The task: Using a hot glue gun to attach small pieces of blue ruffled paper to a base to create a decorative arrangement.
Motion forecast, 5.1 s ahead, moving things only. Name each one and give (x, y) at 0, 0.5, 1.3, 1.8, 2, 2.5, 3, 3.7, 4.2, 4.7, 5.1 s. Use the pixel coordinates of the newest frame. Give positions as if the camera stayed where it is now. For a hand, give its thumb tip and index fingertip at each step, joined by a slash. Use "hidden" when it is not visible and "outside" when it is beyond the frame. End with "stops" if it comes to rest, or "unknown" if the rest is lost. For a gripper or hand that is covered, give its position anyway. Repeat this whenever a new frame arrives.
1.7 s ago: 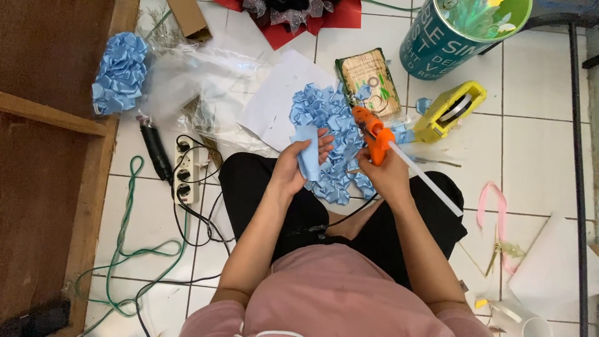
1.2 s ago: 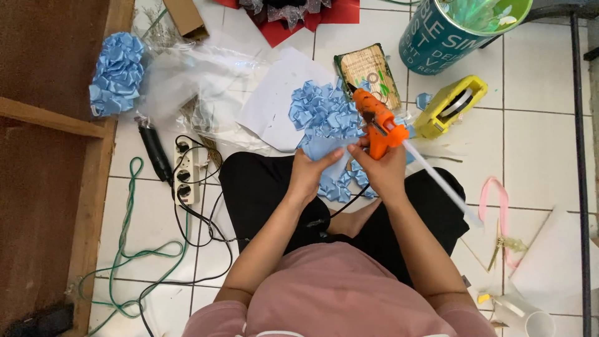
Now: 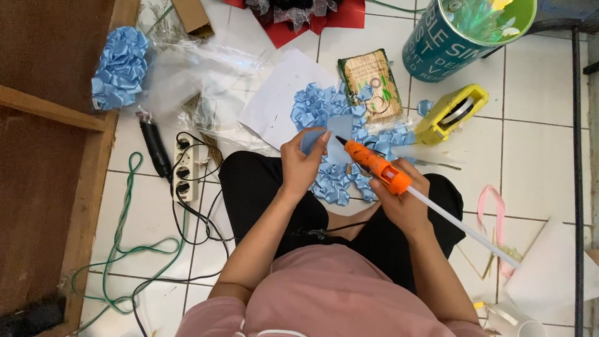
orange hot glue gun: (376, 167) (373, 171) (404, 125) (373, 150) (364, 153) (398, 124) (394, 121) (398, 121) (387, 162) (368, 140) (369, 136)
stack of blue ribbon pieces: (312, 139) (310, 139) (327, 151) (329, 151) (329, 150) (331, 147) (329, 145) (327, 145) (313, 136) (324, 143) (324, 145)
blue ribbon petal piece: (339, 137) (338, 134) (356, 160) (351, 162) (352, 166) (353, 160) (353, 162) (356, 157) (343, 142) (348, 153) (350, 152)
left hand: (325, 132)/(328, 132) (322, 131)/(326, 128) (345, 150)/(348, 150) (342, 147)/(349, 148) (345, 146)/(350, 155) (349, 149)/(352, 145) (354, 148)/(352, 137) (350, 148)/(350, 145) (334, 132)/(330, 139) (347, 144)/(347, 139) (345, 146)/(347, 141)
right hand: (367, 179)/(379, 182) (367, 183)/(380, 184) (365, 146)/(381, 137) (362, 150)/(374, 144) (359, 155)/(368, 145) (359, 150)/(380, 132) (359, 154)/(377, 136) (364, 150)/(381, 134) (360, 166)/(372, 146) (362, 153)/(373, 141) (364, 148)/(373, 135)

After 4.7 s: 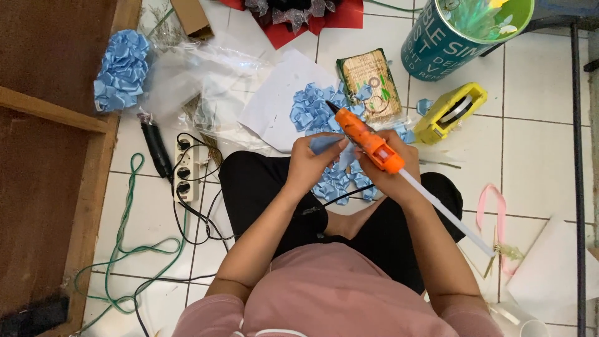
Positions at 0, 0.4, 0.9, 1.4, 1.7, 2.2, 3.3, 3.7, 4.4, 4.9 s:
orange hot glue gun: (367, 140) (367, 137) (407, 132) (401, 129) (401, 141) (370, 136) (392, 121) (384, 121) (382, 125) (381, 127)
blue ribbon petal piece: (347, 154) (349, 153) (341, 133) (343, 135) (350, 143) (348, 152) (350, 140) (354, 147) stops
left hand: (345, 144)/(346, 139) (344, 147)/(346, 142) (338, 140)/(335, 140) (336, 141)/(333, 139) (342, 146)/(339, 145) (348, 148)/(347, 148) (337, 146)/(333, 139) (342, 148)/(339, 142) (343, 143)/(341, 150) (343, 148)/(338, 157)
right hand: (361, 154)/(372, 141) (362, 148)/(371, 135) (375, 148)/(390, 136) (371, 153)/(381, 139) (362, 160)/(372, 146) (357, 158)/(369, 137) (363, 153)/(377, 139) (367, 158)/(375, 134) (365, 156)/(374, 136) (363, 158)/(373, 140)

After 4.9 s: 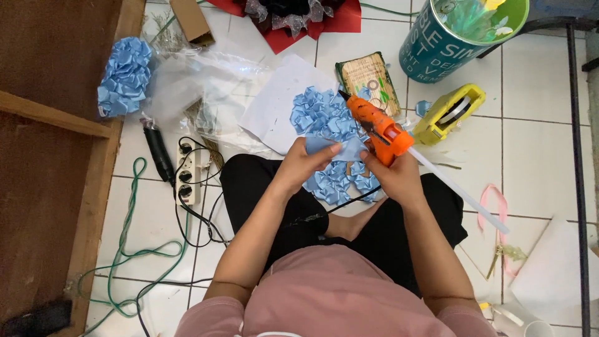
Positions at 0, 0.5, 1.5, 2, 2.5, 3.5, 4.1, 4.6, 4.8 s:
orange hot glue gun: (379, 127) (379, 128) (378, 129) (396, 130) (380, 165) (401, 127) (402, 140) (386, 155) (392, 128)
stack of blue ribbon pieces: (317, 145) (320, 149) (322, 151) (321, 148) (307, 140) (329, 152) (332, 153) stops
blue ribbon petal piece: (352, 149) (350, 149) (350, 158) (345, 163) (331, 145) (354, 164) (354, 170) stops
left hand: (341, 148)/(336, 157) (339, 141)/(336, 159) (347, 158)/(345, 152) (345, 151)/(343, 147) (325, 132)/(326, 131) (350, 154)/(348, 150) (351, 157)/(352, 158) (350, 158)/(350, 157) (347, 155)/(351, 154)
right hand: (362, 159)/(371, 141) (362, 159)/(370, 142) (361, 160)/(370, 142) (378, 150)/(380, 150) (372, 174)/(384, 176) (369, 153)/(381, 135) (368, 157)/(375, 150) (367, 159)/(376, 143) (365, 159)/(370, 129)

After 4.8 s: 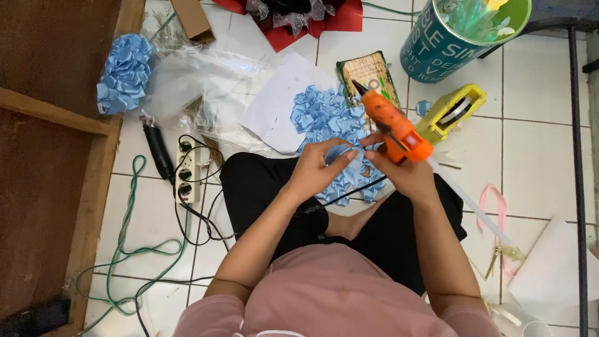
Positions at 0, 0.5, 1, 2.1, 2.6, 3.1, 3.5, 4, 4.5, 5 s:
orange hot glue gun: (394, 127) (407, 144) (382, 166) (392, 126) (401, 123) (398, 124) (403, 125) (381, 132) (380, 133) (392, 132)
stack of blue ribbon pieces: (335, 152) (320, 144) (325, 147) (320, 148) (328, 152) (325, 148) (321, 145) (321, 155) (321, 147) (321, 154)
blue ribbon petal piece: (353, 167) (343, 156) (346, 160) (351, 152) (359, 157) (354, 152) (355, 146) hidden hidden hidden
blue ribbon petal piece: hidden hidden hidden hidden hidden hidden hidden hidden (339, 159) (351, 144)
left hand: (349, 153)/(353, 152) (338, 146)/(338, 144) (345, 147)/(346, 143) (343, 141)/(344, 143) (352, 147)/(353, 149) (341, 139)/(349, 148) (338, 143)/(347, 139) (319, 131)/(327, 126) (332, 139)/(336, 132) (322, 132)/(337, 133)
right hand: (367, 158)/(372, 128) (366, 168)/(375, 154) (353, 167)/(366, 161) (360, 161)/(372, 140) (366, 156)/(381, 138) (365, 152)/(382, 133) (367, 147)/(384, 133) (351, 158)/(368, 141) (351, 154)/(365, 141) (360, 151)/(377, 139)

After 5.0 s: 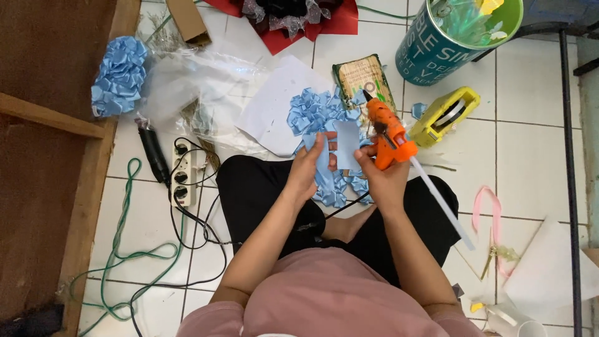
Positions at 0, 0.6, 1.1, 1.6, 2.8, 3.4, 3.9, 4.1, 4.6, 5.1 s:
orange hot glue gun: (389, 133) (374, 166) (374, 169) (376, 173) (369, 161) (388, 128) (386, 125) (386, 125) (398, 130) (378, 153)
stack of blue ribbon pieces: (318, 155) (310, 143) (308, 141) (307, 138) (327, 150) (329, 150) (327, 146) (327, 145) (318, 144) (317, 146)
blue ribbon petal piece: (348, 145) (337, 140) (335, 137) (334, 135) (348, 170) (349, 166) (350, 165) (350, 164) (347, 152) (344, 154)
left hand: (319, 133)/(334, 134) (331, 137)/(329, 138) (326, 135)/(326, 133) (323, 132)/(325, 131) (344, 145)/(343, 166) (348, 146)/(350, 144) (350, 146)/(346, 148) (350, 146)/(345, 147) (338, 144)/(338, 141) (340, 140)/(340, 139)
right hand: (357, 152)/(374, 140) (364, 177)/(375, 179) (365, 178)/(377, 182) (369, 185)/(378, 184) (358, 161)/(370, 148) (358, 156)/(371, 140) (354, 160)/(368, 141) (358, 156)/(370, 138) (357, 155)/(372, 138) (354, 165)/(372, 142)

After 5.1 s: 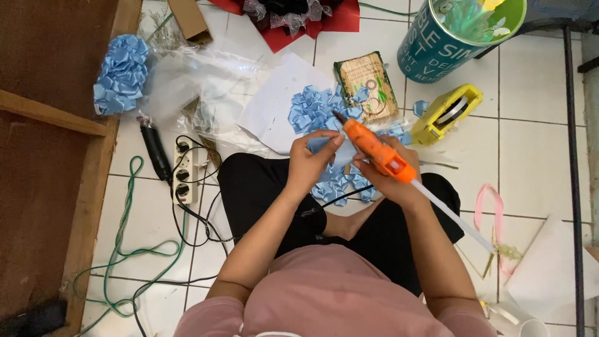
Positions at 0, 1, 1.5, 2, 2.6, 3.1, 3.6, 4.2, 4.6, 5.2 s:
orange hot glue gun: (378, 151) (388, 130) (385, 126) (381, 126) (387, 125) (386, 165) (382, 171) (402, 130) (404, 123) (388, 150)
stack of blue ribbon pieces: (317, 144) (319, 150) (318, 142) (325, 149) (331, 153) (310, 140) (306, 138) (321, 143) (333, 148) (330, 148)
blue ribbon petal piece: (344, 152) (345, 133) (352, 150) (351, 158) (353, 170) (334, 142) (330, 140) (349, 152) (354, 163) (351, 168)
left hand: (340, 138)/(340, 137) (341, 138)/(338, 139) (339, 142)/(342, 138) (347, 159)/(344, 155) (352, 164)/(351, 159) (324, 130)/(331, 132) (320, 127)/(326, 128) (341, 144)/(343, 140) (353, 152)/(353, 150) (349, 153)/(347, 151)
right hand: (354, 163)/(373, 140) (351, 150)/(372, 139) (358, 162)/(371, 139) (362, 164)/(369, 142) (364, 157)/(374, 136) (377, 173)/(384, 177) (373, 179)/(384, 179) (372, 151)/(383, 141) (364, 149)/(378, 135) (366, 151)/(373, 142)

